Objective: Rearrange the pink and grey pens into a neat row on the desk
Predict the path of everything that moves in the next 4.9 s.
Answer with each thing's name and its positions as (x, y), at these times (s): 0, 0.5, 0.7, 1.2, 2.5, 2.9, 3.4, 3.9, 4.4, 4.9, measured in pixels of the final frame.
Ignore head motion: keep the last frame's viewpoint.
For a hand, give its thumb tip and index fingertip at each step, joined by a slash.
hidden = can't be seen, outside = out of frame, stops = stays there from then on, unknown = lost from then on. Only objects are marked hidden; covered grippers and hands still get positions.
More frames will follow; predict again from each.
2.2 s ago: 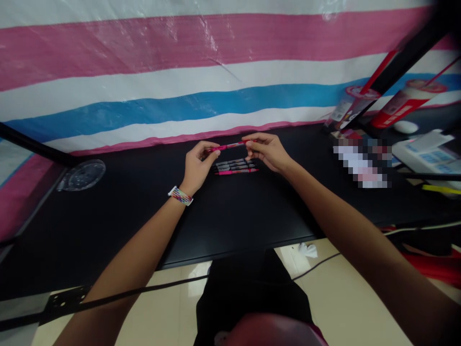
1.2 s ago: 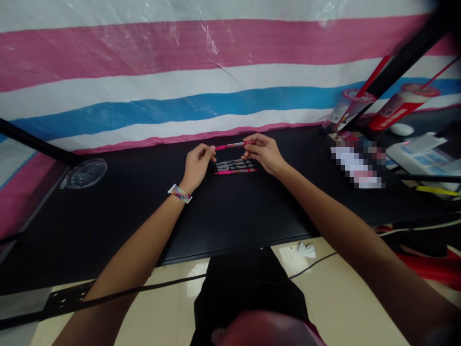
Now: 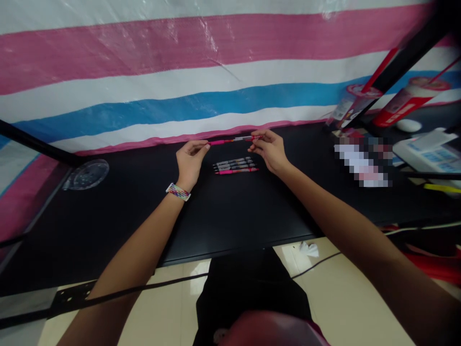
left hand: (210, 146)/(208, 143) (213, 144)/(214, 152) (215, 144)/(214, 155) (211, 141)/(216, 142) (217, 149)/(217, 146) (218, 147)/(216, 145) stops
right hand: (250, 141)/(252, 136) (244, 145)/(244, 140) (245, 144)/(244, 139) (242, 145)/(242, 141) (245, 143)/(243, 141) (255, 130)/(237, 137) (255, 132)/(241, 135) stops

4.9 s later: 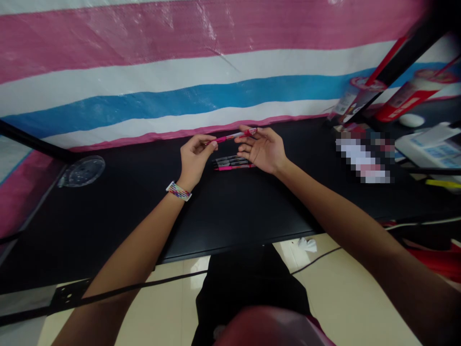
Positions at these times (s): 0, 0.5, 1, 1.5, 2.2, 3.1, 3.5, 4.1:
pink pen: (233, 136) (232, 141) (233, 154) stops
pink pen: (236, 167) (236, 167) (236, 167) (236, 167) (236, 167) (231, 154) (230, 143) (230, 143)
left hand: (219, 142)/(215, 141) (218, 146)/(217, 143) (220, 155)/(223, 155) (214, 141)/(220, 141) (211, 141)/(218, 147) (230, 154)/(225, 160) (216, 141)/(215, 147) (213, 137)/(214, 149)
right hand: (254, 125)/(239, 129) (246, 141)/(243, 139) (248, 152)/(242, 154) (242, 142)/(235, 143) (235, 155)/(234, 159) (234, 160)/(230, 158) (241, 143)/(239, 143) (240, 141)/(241, 138)

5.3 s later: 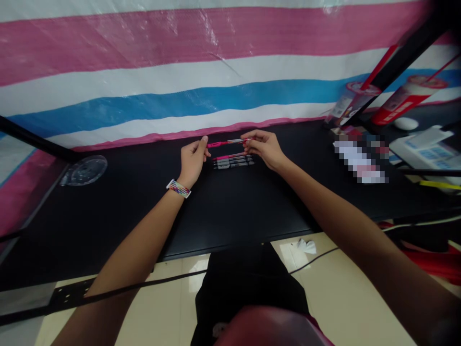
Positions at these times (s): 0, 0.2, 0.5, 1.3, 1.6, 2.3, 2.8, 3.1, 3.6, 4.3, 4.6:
left hand: (207, 135)/(208, 155) (210, 141)/(209, 141) (206, 142)/(206, 138) (213, 141)/(212, 144) (220, 146)/(214, 144) (224, 149)/(210, 130) (216, 139)/(215, 142) (218, 145)/(219, 145) (216, 143)/(215, 142) stops
right hand: (243, 142)/(243, 139) (250, 140)/(247, 136) (252, 137)/(251, 134) (243, 143)/(242, 140) (245, 141)/(243, 138) (243, 143)/(242, 139) (242, 142)/(241, 139) (243, 143)/(241, 139) (252, 128)/(237, 135) (254, 129)/(236, 126) (252, 131)/(235, 125)

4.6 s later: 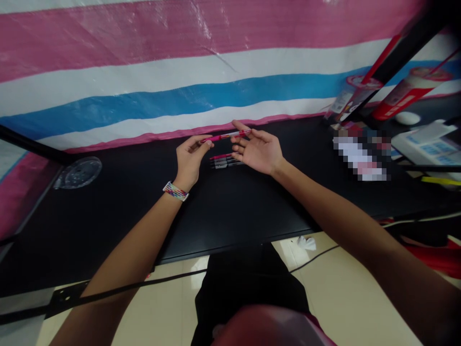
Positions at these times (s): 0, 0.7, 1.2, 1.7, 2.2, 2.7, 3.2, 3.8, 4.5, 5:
pink pen: (228, 136) (228, 136) (229, 136) (228, 137) (229, 140) (230, 149) stops
left hand: (213, 141)/(211, 137) (213, 143)/(212, 139) (214, 143)/(213, 140) (213, 144)/(212, 139) (215, 145)/(215, 142) (216, 152)/(219, 151) (212, 153)/(218, 153) (206, 143)/(210, 139) (209, 142)/(217, 140) (194, 152)/(195, 144)
right hand: (249, 129)/(232, 123) (251, 126)/(231, 123) (249, 126)/(232, 123) (248, 128)/(231, 123) (243, 137)/(244, 136) (248, 147)/(241, 147) (248, 147)/(240, 149) (254, 136)/(245, 130) (245, 137)/(238, 132) (262, 141)/(253, 134)

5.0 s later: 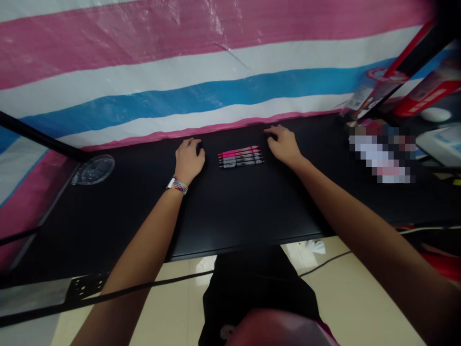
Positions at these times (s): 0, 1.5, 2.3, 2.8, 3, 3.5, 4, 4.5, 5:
grey pen: (241, 164) (241, 164) (241, 164) (242, 164) (246, 164) (241, 149) (238, 145) stops
left hand: (202, 150)/(204, 143) (204, 153)/(206, 142) (217, 150)/(217, 147) (234, 170)/(231, 168) (236, 166)/(237, 164) (232, 154)/(230, 151) (227, 151)/(228, 147) (223, 144)/(224, 157) (224, 145)/(223, 145)
right hand: (272, 139)/(262, 132) (271, 145)/(261, 134) (266, 143)/(260, 135) (266, 143)/(259, 135) (265, 139)/(258, 136) (252, 140)/(251, 141) (252, 139)/(252, 141) (249, 142)/(250, 144) (253, 137)/(252, 136)

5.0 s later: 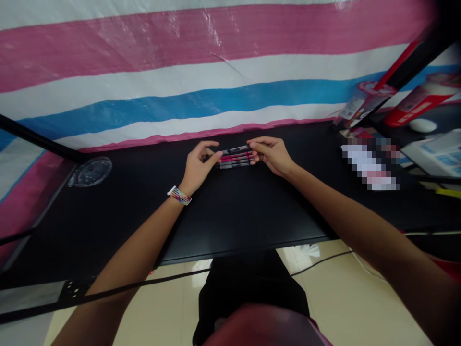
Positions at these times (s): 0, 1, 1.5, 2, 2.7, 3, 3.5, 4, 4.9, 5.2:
grey pen: (234, 150) (233, 145) (235, 141) (236, 140) (234, 147) (234, 148) (234, 149) (234, 149) (237, 144) (236, 145)
left hand: (221, 151)/(220, 151) (215, 149)/(212, 148) (206, 145)/(206, 140) (208, 146)/(207, 141) (217, 150)/(216, 157) (219, 150)/(216, 141) (221, 151)/(218, 143) (220, 153)/(220, 151) stops
right hand: (249, 144)/(248, 143) (252, 143)/(253, 140) (259, 139)/(261, 137) (260, 137)/(263, 136) (252, 146)/(254, 144) (251, 146)/(253, 144) (249, 147)/(252, 145) (252, 148)/(252, 144) (260, 139)/(248, 137) (257, 143)/(248, 138)

